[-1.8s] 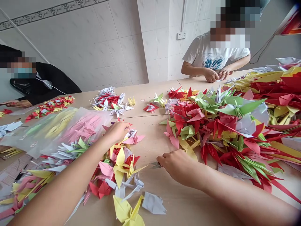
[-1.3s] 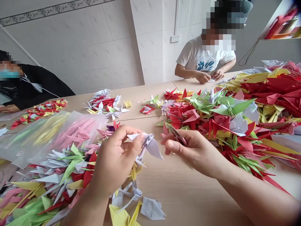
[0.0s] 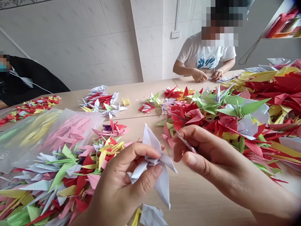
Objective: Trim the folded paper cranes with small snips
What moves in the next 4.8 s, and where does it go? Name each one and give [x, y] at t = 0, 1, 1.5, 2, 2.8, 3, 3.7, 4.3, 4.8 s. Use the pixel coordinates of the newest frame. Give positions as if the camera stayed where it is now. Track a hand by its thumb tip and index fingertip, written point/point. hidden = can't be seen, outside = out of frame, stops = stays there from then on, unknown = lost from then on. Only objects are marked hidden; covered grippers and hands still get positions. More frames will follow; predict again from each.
small metal snips: [187, 144] [174, 166] [174, 168] [174, 167] [175, 163] [175, 165] [176, 164] [188, 182] [178, 184]
white paper crane: [156, 162] [158, 168] [159, 170] [158, 169] [156, 166] [157, 167] [158, 166] [148, 158] [143, 159]
left hand: [159, 163]/[161, 162] [159, 171]/[160, 170] [159, 171]/[160, 170] [156, 172]/[161, 170] [155, 167]/[160, 167] [156, 168]/[160, 168] [156, 168]/[160, 165] [143, 163]/[151, 159] [139, 165]/[148, 163]
right hand: [180, 156]/[174, 151] [177, 176]/[171, 166] [179, 176]/[171, 168] [180, 172]/[171, 165] [179, 168]/[171, 160] [179, 168]/[172, 163] [181, 166]/[172, 159] [190, 194]/[181, 175] [181, 197]/[188, 199]

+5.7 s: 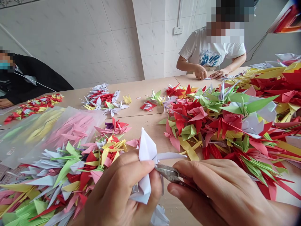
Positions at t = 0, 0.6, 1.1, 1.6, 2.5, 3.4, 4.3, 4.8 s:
small metal snips: [175, 176] [175, 175] [176, 176] [175, 175] [222, 148] [180, 172] [184, 167] [209, 132]
white paper crane: [148, 161] [148, 161] [148, 162] [148, 161] [154, 164] [162, 172] [162, 170] [172, 174]
left hand: [142, 165]/[154, 164] [142, 169]/[153, 169] [144, 167]/[154, 171] [143, 168]/[154, 170] [149, 167]/[157, 162] [149, 174]/[150, 172] [156, 172]/[160, 171] [162, 179]/[160, 176]
right hand: [178, 189]/[183, 192] [176, 168]/[181, 179] [180, 187]/[184, 194] [177, 192]/[184, 192] [207, 156]/[197, 140] [185, 174]/[172, 163] [191, 172]/[177, 157] [182, 141]/[180, 135]

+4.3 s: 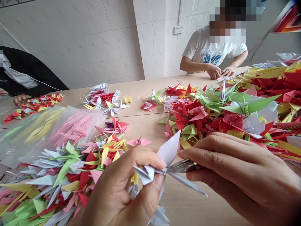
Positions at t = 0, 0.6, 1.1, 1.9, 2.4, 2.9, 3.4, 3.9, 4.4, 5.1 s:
small metal snips: [184, 167] [210, 132] [222, 129] [229, 134] [235, 141] [213, 132] [222, 126] [220, 133] [203, 143] [210, 124]
white paper crane: [162, 169] [171, 174] [173, 184] [173, 188] [171, 187] [173, 175] [173, 174] [172, 174] [168, 163] [172, 150]
left hand: [156, 172]/[161, 171] [162, 179]/[160, 176] unknown
right hand: [192, 172]/[178, 157] [183, 141]/[181, 135] [193, 143]/[185, 146] [194, 146]/[193, 151] [197, 149]/[196, 160] [184, 145]/[188, 154] [196, 131]/[193, 152] [184, 153]/[194, 153] [176, 158]/[185, 159] [185, 135]/[196, 146]

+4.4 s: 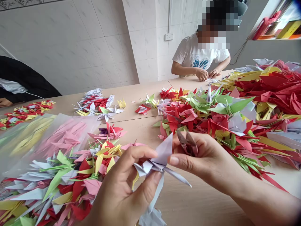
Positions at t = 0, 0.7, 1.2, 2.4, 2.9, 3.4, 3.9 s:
small metal snips: [188, 144] [194, 126] [193, 124] [254, 81] [249, 79] [222, 96] [183, 136]
white paper crane: [159, 165] [163, 153] [163, 151] [207, 94] [204, 108] stops
left hand: [158, 170]/[157, 162] [156, 157]/[141, 140] [151, 153]/[140, 137] [142, 151]/[135, 134] [138, 150]/[130, 133] [121, 134]/[115, 119] [134, 149]/[134, 144]
right hand: [164, 160]/[174, 161] [173, 138]/[184, 147] [172, 132]/[179, 146] [228, 85]/[230, 96] [225, 86]/[225, 80] [211, 103]/[207, 103] [185, 136]/[173, 132]

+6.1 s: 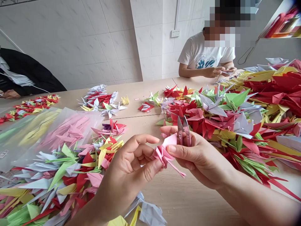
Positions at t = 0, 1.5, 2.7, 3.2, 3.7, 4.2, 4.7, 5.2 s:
small metal snips: [183, 132] [192, 136] [188, 154] [192, 145] [191, 149] [192, 150] [193, 146] [195, 152]
pink paper crane: [165, 153] [167, 154] [166, 162] [167, 154] [168, 153] [165, 163] stops
left hand: [163, 158]/[160, 145] [163, 167]/[170, 157] [170, 169]/[171, 160] [161, 159]/[156, 153] [162, 158]/[168, 153] [171, 163]/[161, 159] [166, 167]/[158, 161] [165, 163]/[158, 155]
right hand: [165, 145]/[162, 130] [166, 152]/[163, 131] [167, 157]/[170, 162] [163, 152]/[171, 159] [166, 149]/[167, 154] [160, 156]/[169, 166] [163, 160]/[173, 168] [166, 155]/[167, 138]

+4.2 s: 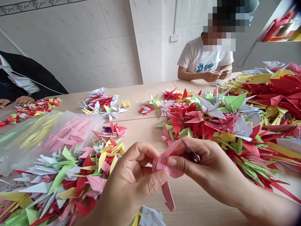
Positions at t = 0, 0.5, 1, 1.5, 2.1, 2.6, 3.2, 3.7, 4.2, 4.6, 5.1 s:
small metal snips: [191, 153] [192, 149] [195, 155] [179, 165] [196, 165] [191, 159] [197, 162] [198, 149] [198, 154] [199, 149] [196, 147]
pink paper crane: [165, 166] [165, 167] [164, 165] [163, 161] [169, 169] [167, 162] [166, 172] [168, 169] [164, 169] [166, 167] [166, 172]
left hand: [171, 166]/[161, 162] [166, 170]/[158, 164] [165, 167]/[158, 158] [176, 162]/[167, 158] [165, 161]/[163, 155] [159, 155]/[163, 158] [163, 167]/[158, 168] [161, 171]/[158, 161] [168, 172]/[158, 166] [169, 172]/[160, 164] [173, 181]/[161, 170]
right hand: [160, 159]/[169, 169] [162, 163]/[173, 171] [166, 158]/[167, 141] [175, 154]/[163, 150] [174, 162]/[177, 171] [173, 155]/[175, 163] [169, 162]/[177, 174] [168, 156]/[180, 169] [167, 161]/[182, 174] [170, 161]/[181, 171] [170, 163]/[178, 171]

